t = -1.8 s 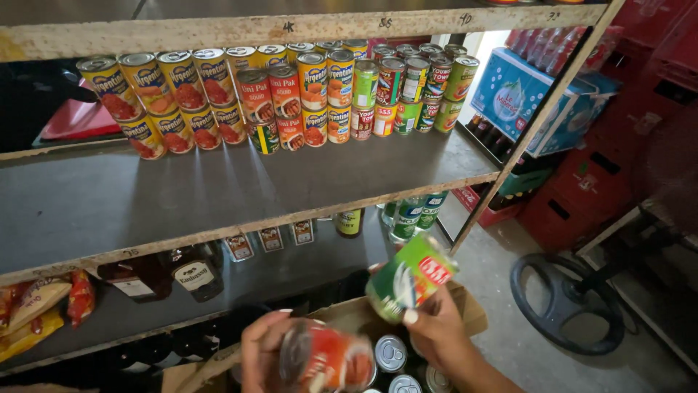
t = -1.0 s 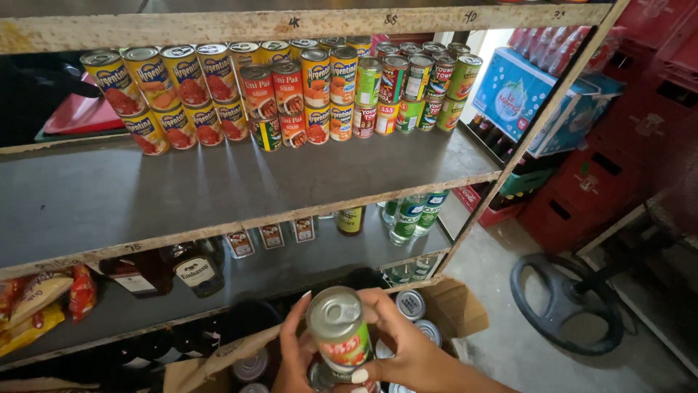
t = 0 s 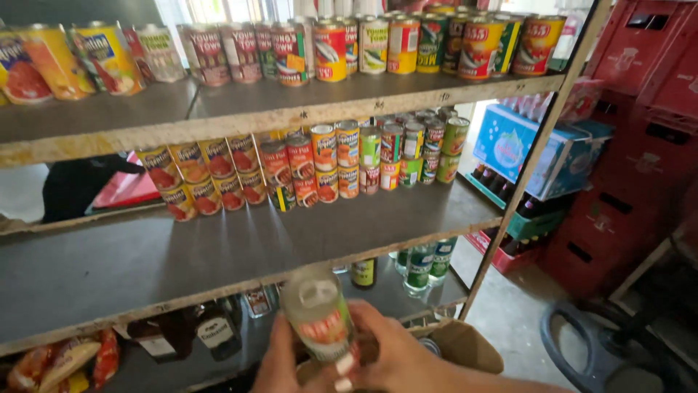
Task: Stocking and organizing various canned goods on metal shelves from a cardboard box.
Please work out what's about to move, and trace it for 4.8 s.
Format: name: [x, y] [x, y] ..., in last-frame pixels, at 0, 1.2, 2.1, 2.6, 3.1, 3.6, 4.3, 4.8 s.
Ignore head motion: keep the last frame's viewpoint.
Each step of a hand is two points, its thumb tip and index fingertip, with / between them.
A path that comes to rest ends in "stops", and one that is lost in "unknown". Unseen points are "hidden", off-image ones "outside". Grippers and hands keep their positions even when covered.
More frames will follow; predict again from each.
green 555 sardines can: [318, 313] [261, 187] [258, 179] [252, 165] stops
red Uni Pak squid can: [330, 371] [269, 223] [264, 206] [260, 194] [259, 192] [265, 202] stops
green Young's Town sardines can: hidden hidden hidden hidden hidden hidden [372, 391] outside
left hand: [339, 392]/[305, 330] [274, 211]/[257, 195] [272, 213]/[262, 215] [270, 210]/[260, 202] [266, 211]/[259, 197] [281, 280]/[281, 253] outside/[276, 388] outside
right hand: [340, 381]/[330, 313] [271, 233]/[272, 199] [271, 218]/[276, 204] [275, 224]/[269, 198] [276, 221]/[270, 198] [289, 236]/[283, 212] outside/[408, 392] outside

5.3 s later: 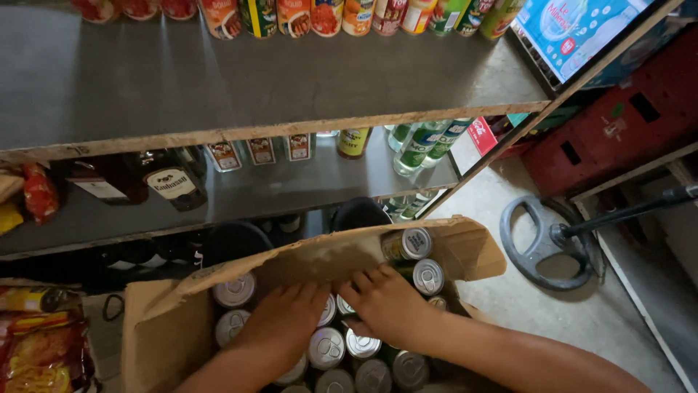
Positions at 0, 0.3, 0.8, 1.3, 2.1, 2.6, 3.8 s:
green Young's Town sardines can: [348, 302] [364, 287] [417, 264] [374, 286] [360, 286] [431, 245] [413, 266]
green Young's Town sardines can: [324, 309] [319, 310] [351, 323] [351, 314] [351, 319] [351, 289] [348, 309]
left hand: [306, 321]/[323, 285] [303, 330]/[322, 291] [343, 321]/[343, 271] [362, 336]/[351, 279] [365, 335]/[347, 278] [324, 287]/[322, 259] [335, 329]/[334, 275]
right hand: [354, 328]/[344, 288] [368, 305]/[358, 264] [453, 300]/[398, 242] [374, 328]/[369, 255] [366, 331]/[360, 260] [411, 280]/[438, 228] [387, 319]/[384, 246]

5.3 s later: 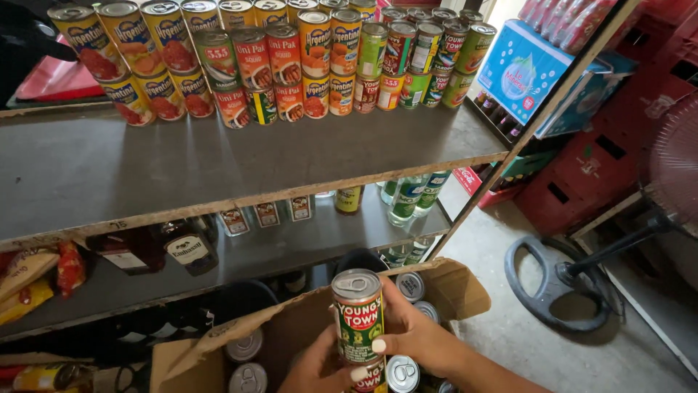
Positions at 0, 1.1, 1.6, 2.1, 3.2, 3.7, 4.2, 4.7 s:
green Young's Town sardines can: [359, 314] [361, 317] [329, 301] [324, 305] [329, 301] [336, 303] [303, 211] [219, 128]
green Young's Town sardines can: [365, 376] [363, 379] [350, 363] [346, 358] [345, 363] [331, 318] [317, 277] [227, 178]
left hand: [359, 367]/[359, 320] [353, 370]/[363, 331] [334, 356]/[336, 314] [347, 346]/[292, 283] [332, 343]/[315, 285] [331, 314]/[320, 262] [301, 264]/[290, 220] [212, 167]/[200, 142]
right hand: [375, 344]/[354, 283] [382, 357]/[351, 296] outside/[336, 322] [353, 387]/[334, 322] [355, 378]/[331, 332] unknown

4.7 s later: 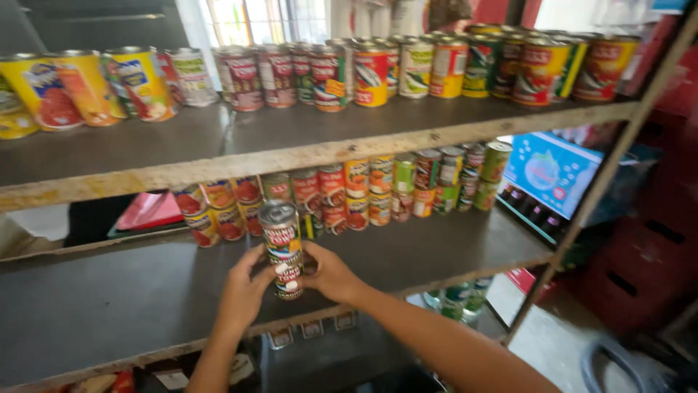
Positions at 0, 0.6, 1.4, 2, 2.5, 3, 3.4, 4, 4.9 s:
green Young's Town sardines can: [281, 229] [266, 226] [256, 211] [255, 194] [264, 195] stops
green Young's Town sardines can: [288, 275] [275, 265] [264, 246] [264, 224] [276, 224] stops
left hand: [278, 267]/[270, 246] [277, 269]/[258, 248] [266, 254]/[254, 250] [271, 255]/[259, 234] [253, 250]/[238, 221] outside outside outside outside
right hand: [291, 283]/[285, 248] [277, 273]/[272, 234] [271, 262]/[276, 249] [275, 267]/[271, 229] [304, 245]/[295, 215] outside outside outside outside

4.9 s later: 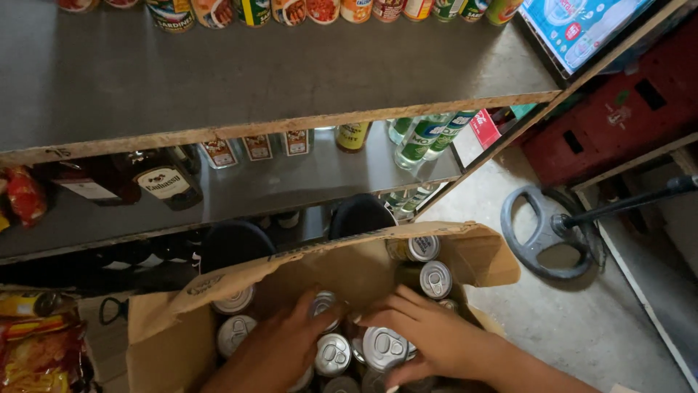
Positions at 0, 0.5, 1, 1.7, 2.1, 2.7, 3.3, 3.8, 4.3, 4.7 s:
red Uni Pak squid can: [324, 311] [321, 297] [399, 296] [390, 288] [371, 281] [391, 296] [380, 276] [376, 277] [274, 187] [101, 34]
dark red Young's Town sardines can: [384, 348] [386, 361] [374, 344] [382, 341] [365, 330] [374, 343] [375, 333] [377, 330] [286, 245] [174, 139]
left hand: [312, 349]/[344, 306] [312, 326]/[333, 283] [351, 294]/[358, 247] [389, 320]/[356, 236] [372, 315]/[344, 230] [383, 336]/[350, 246] [374, 316]/[342, 237] [371, 320]/[329, 243] unknown
right hand: [390, 388]/[365, 322] [394, 383]/[363, 329] [384, 380]/[354, 310] [381, 364]/[364, 290] [381, 347]/[375, 293] [379, 356]/[360, 307] [385, 344]/[370, 271] [380, 340]/[369, 264] unknown

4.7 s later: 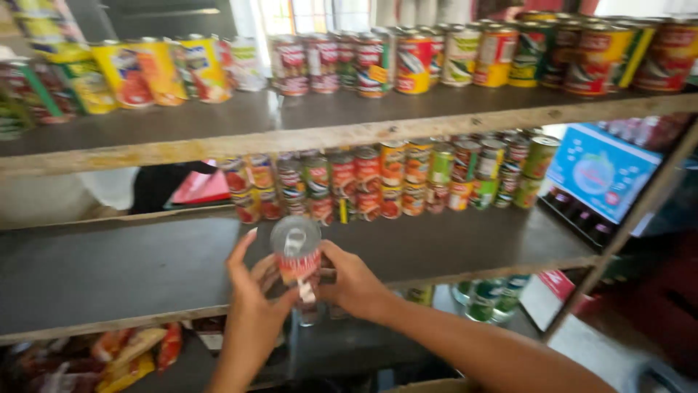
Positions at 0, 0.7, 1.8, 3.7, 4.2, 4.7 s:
red Uni Pak squid can: [297, 251] [262, 226] [263, 198] hidden hidden hidden
dark red Young's Town sardines can: [306, 297] [270, 264] [273, 226] [300, 232] stops
left hand: [304, 291]/[252, 237] [275, 251]/[258, 235] [273, 218]/[253, 214] unknown
right hand: [310, 296]/[305, 259] [274, 263]/[273, 233] [268, 277]/[274, 245] outside outside outside/[515, 391]

